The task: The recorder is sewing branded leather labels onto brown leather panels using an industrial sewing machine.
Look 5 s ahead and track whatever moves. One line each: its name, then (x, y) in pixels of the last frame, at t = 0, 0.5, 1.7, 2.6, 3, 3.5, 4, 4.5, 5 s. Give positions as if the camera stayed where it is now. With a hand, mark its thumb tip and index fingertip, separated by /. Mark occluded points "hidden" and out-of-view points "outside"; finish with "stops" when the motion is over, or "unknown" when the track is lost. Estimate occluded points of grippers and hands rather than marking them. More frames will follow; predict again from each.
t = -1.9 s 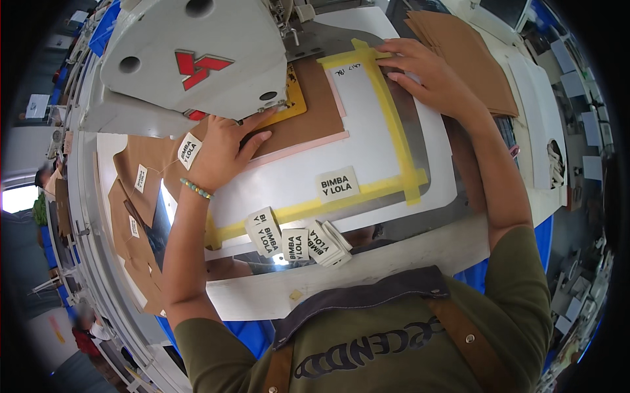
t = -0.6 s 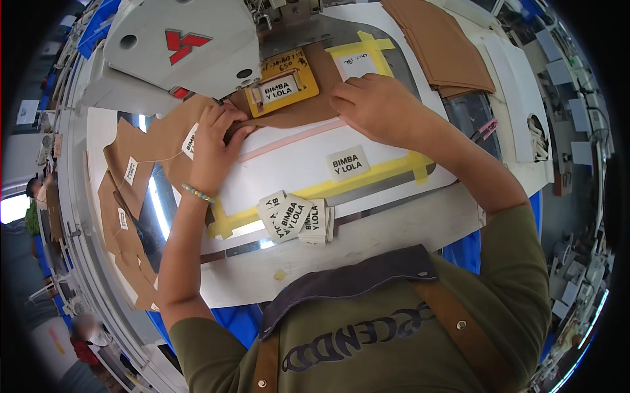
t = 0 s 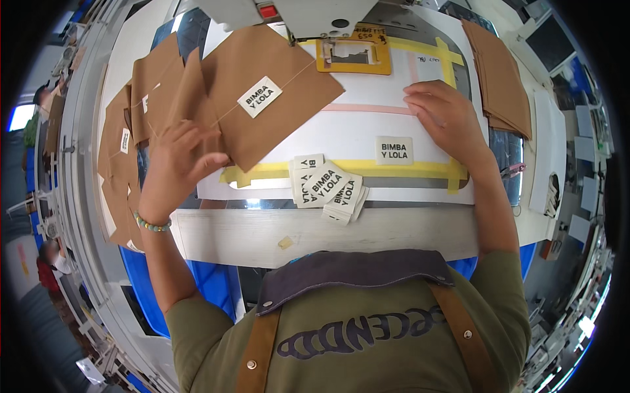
brown leather panel with label: (189, 106) (166, 145) stops
left hand: (220, 156)/(210, 139) outside/(149, 383) (227, 96)/(218, 69) (232, 97)/(221, 69) (235, 94)/(223, 67) (235, 95)/(223, 68) (237, 92)/(223, 67) (234, 93)/(222, 68) (242, 82)/(229, 60)
right hand: (415, 107)/(412, 100) (410, 107)/(403, 95) (417, 111)/(406, 95) (419, 109)/(409, 96) (419, 107)/(410, 93) (419, 106)/(410, 92) (420, 105)/(411, 91) (417, 102)/(408, 89) (438, 75)/(432, 62)

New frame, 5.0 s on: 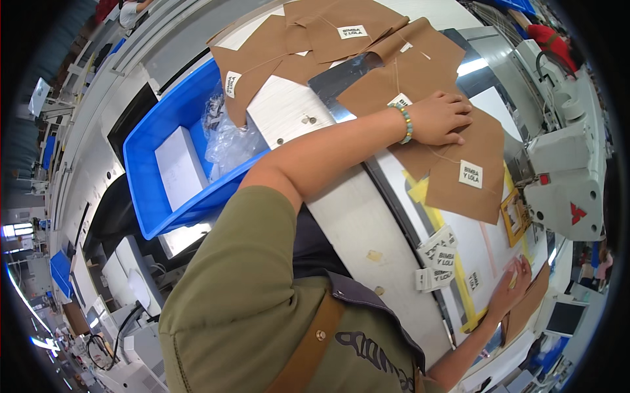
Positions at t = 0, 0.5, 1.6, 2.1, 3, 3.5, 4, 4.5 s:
brown leather panel with label: (243, 77) (243, 77) (251, 99) (254, 102) (255, 102) (255, 102) (254, 102) (268, 89)
left hand: (462, 142)/(469, 121) (322, 116)/(336, 103) (248, 109)/(256, 98) (246, 108)/(256, 98) (248, 113)/(259, 101) (249, 113)/(260, 103) (247, 114)/(257, 103) (246, 101)/(257, 94)
right hand: (513, 269)/(518, 260) (522, 271)/(524, 263) (423, 311)/(435, 297) unknown

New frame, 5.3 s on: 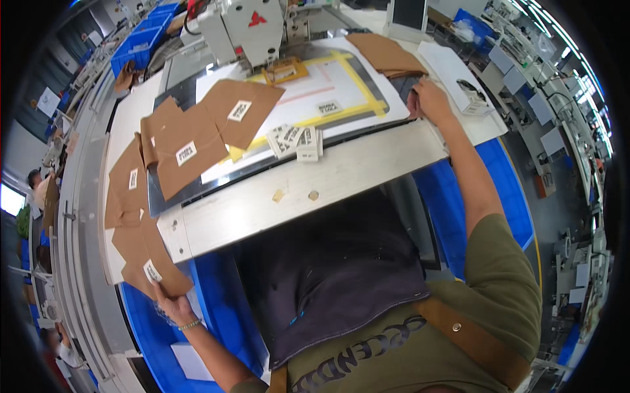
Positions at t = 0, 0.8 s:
right hand: (417, 99)/(414, 97) (426, 86)/(414, 89)

